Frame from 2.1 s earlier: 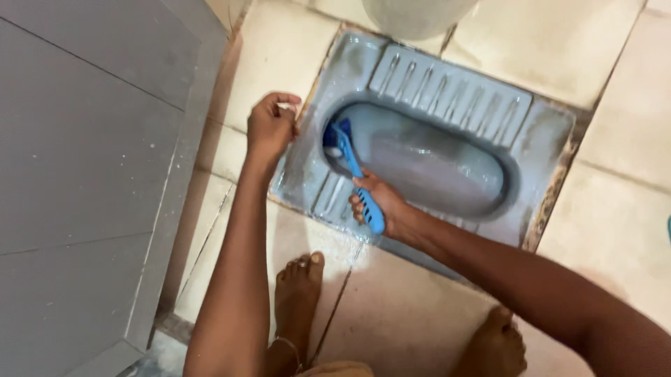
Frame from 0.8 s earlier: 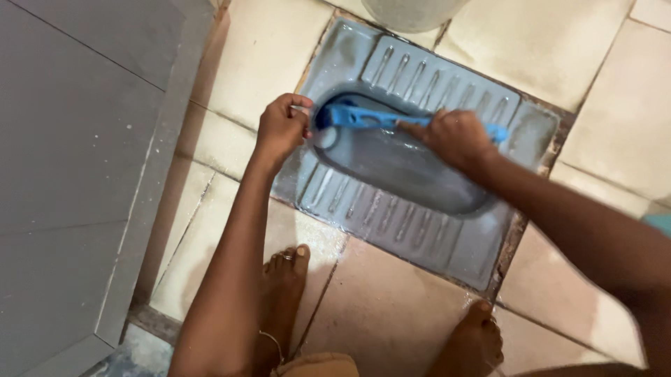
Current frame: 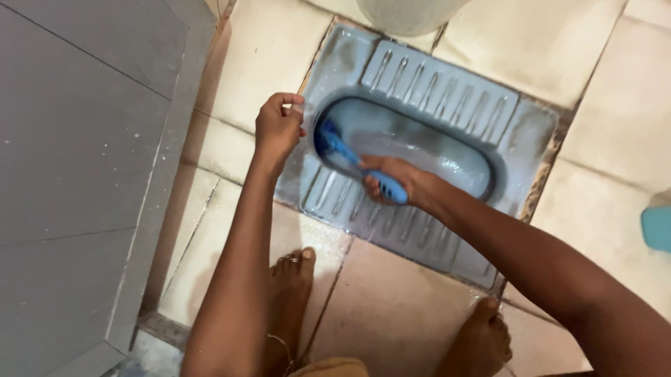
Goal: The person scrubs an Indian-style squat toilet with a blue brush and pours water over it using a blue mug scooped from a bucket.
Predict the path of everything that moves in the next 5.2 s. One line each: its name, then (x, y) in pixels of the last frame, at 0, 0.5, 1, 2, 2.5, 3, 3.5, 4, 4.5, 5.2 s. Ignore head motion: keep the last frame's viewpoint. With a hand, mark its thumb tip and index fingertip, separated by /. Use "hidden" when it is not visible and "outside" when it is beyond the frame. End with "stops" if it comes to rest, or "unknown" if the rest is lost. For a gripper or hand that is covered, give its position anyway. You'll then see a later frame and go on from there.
blue toilet brush: (356, 164) (370, 132) (339, 135) (322, 160) (323, 160) (336, 150) (341, 148) (331, 161) (325, 150) (326, 149)
left hand: (297, 116)/(302, 105) (300, 124)/(304, 113) (352, 132)/(372, 138) (337, 178)/(334, 183) (291, 187)/(298, 174) (326, 177)/(328, 176) (348, 165)/(344, 167) (339, 189)/(334, 181) (329, 177)/(327, 167) (327, 170)/(323, 171)
right hand: (377, 180)/(365, 150) (392, 143)/(368, 139) (367, 157)/(357, 131) (418, 91)/(409, 85) (424, 87)/(415, 80) (417, 89)/(408, 83) (414, 101)/(404, 97) (416, 95)/(405, 93) (421, 95)/(410, 92) (421, 105)/(410, 99)

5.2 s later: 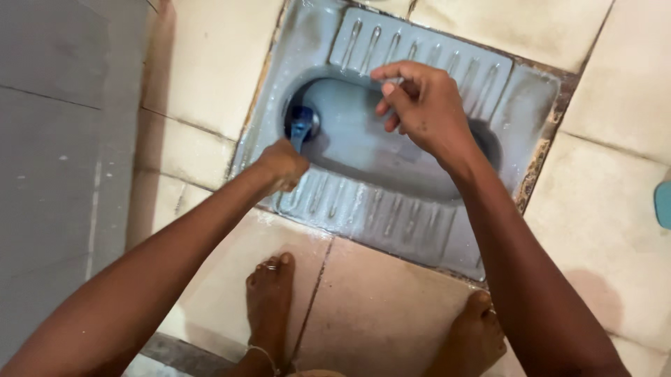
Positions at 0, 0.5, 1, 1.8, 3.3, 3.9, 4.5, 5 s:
blue toilet brush: (298, 138) (307, 141) (303, 141) (323, 167) (380, 149) (416, 221) (305, 211) (295, 220)
left hand: (301, 162)/(298, 163) (277, 152)/(280, 147) (316, 165)/(314, 166) (343, 164)/(347, 175) (269, 161)/(269, 167) (187, 150)/(185, 141) (133, 205)/(133, 188) (154, 180)/(154, 160)
right hand: (388, 85)/(376, 78) (392, 133)/(381, 118) (392, 145)/(379, 131) (389, 157)/(381, 149) (440, 184)/(401, 153) (469, 272)/(455, 226) (370, 260)/(352, 220) (364, 277)/(342, 236)

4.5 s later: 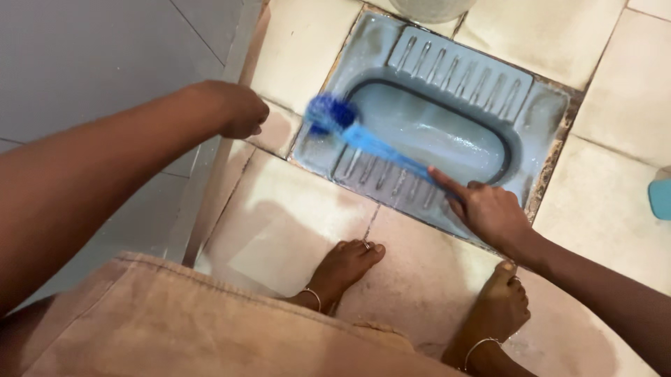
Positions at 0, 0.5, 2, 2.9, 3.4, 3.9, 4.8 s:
blue toilet brush: (393, 156) (382, 166) (381, 182) (418, 119) (420, 105) (381, 155) (348, 128)
left hand: (258, 135)/(254, 126) (279, 116)/(276, 106) (275, 154)/(278, 146) (277, 153)/(278, 146) (282, 148)/(288, 143) (283, 148)/(289, 146) (277, 160)/(287, 156)
right hand: (447, 198)/(434, 164) (440, 214)/(423, 178) (427, 212)/(429, 185) (437, 163)/(445, 135) (431, 146)/(441, 123) (414, 203)/(420, 178) (357, 152)/(352, 155)

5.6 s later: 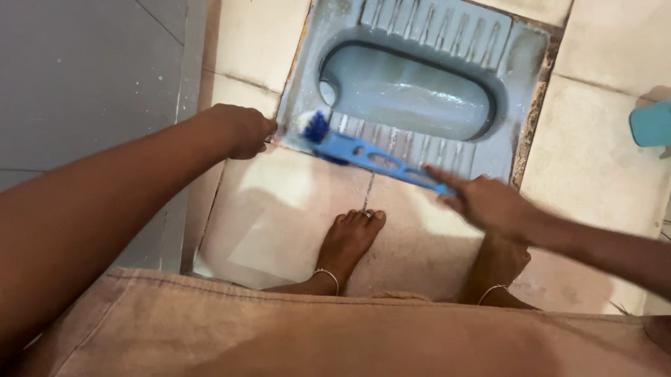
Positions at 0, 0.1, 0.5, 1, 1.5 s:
blue toilet brush: (390, 165) (406, 136) (406, 146) (414, 136) (401, 177)
left hand: (262, 151)/(267, 137) (267, 152)/(278, 132) (277, 151)/(278, 135) (275, 154)/(281, 139) (276, 154)/(282, 141)
right hand: (436, 192)/(428, 155) (456, 183)/(449, 145) (467, 188)/(453, 146) (469, 176)/(456, 138) (460, 196)/(443, 157)

